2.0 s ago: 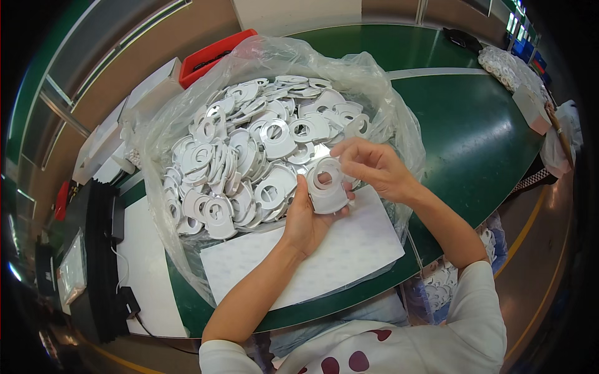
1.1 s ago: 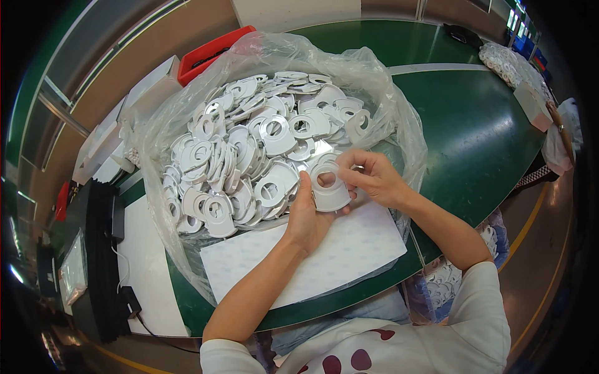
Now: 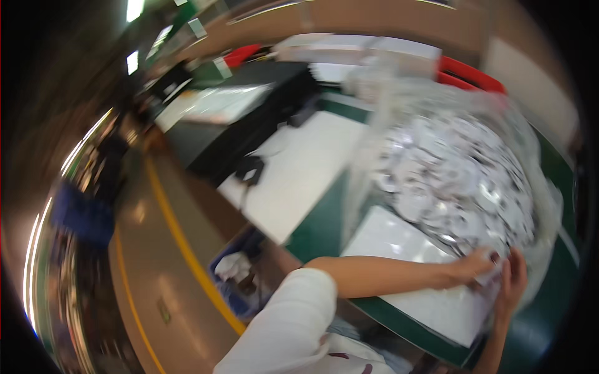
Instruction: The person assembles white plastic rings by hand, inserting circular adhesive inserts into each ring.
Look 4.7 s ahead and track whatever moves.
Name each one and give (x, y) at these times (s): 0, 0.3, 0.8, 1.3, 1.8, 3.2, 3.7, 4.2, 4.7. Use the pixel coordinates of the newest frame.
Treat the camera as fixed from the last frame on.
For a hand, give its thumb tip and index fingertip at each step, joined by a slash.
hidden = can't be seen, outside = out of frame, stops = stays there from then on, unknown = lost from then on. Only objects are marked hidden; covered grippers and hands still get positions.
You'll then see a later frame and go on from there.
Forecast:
white plastic ring: (490, 266) (482, 256) (491, 267) (473, 281) (504, 273) (532, 336) stops
left hand: (491, 263)/(494, 257) (472, 270)/(478, 256) (491, 274)/(493, 262) (509, 244)/(514, 262) (519, 264)/(518, 269) (515, 284)/(514, 287) (512, 285)/(512, 287) (508, 307)/(507, 306) (510, 315)/(509, 311)
right hand: (503, 261)/(508, 250) (493, 257)/(492, 249) (501, 270)/(499, 273) (507, 282)/(519, 286) (544, 285)/(543, 284) outside outside outside (421, 370)/(440, 371)

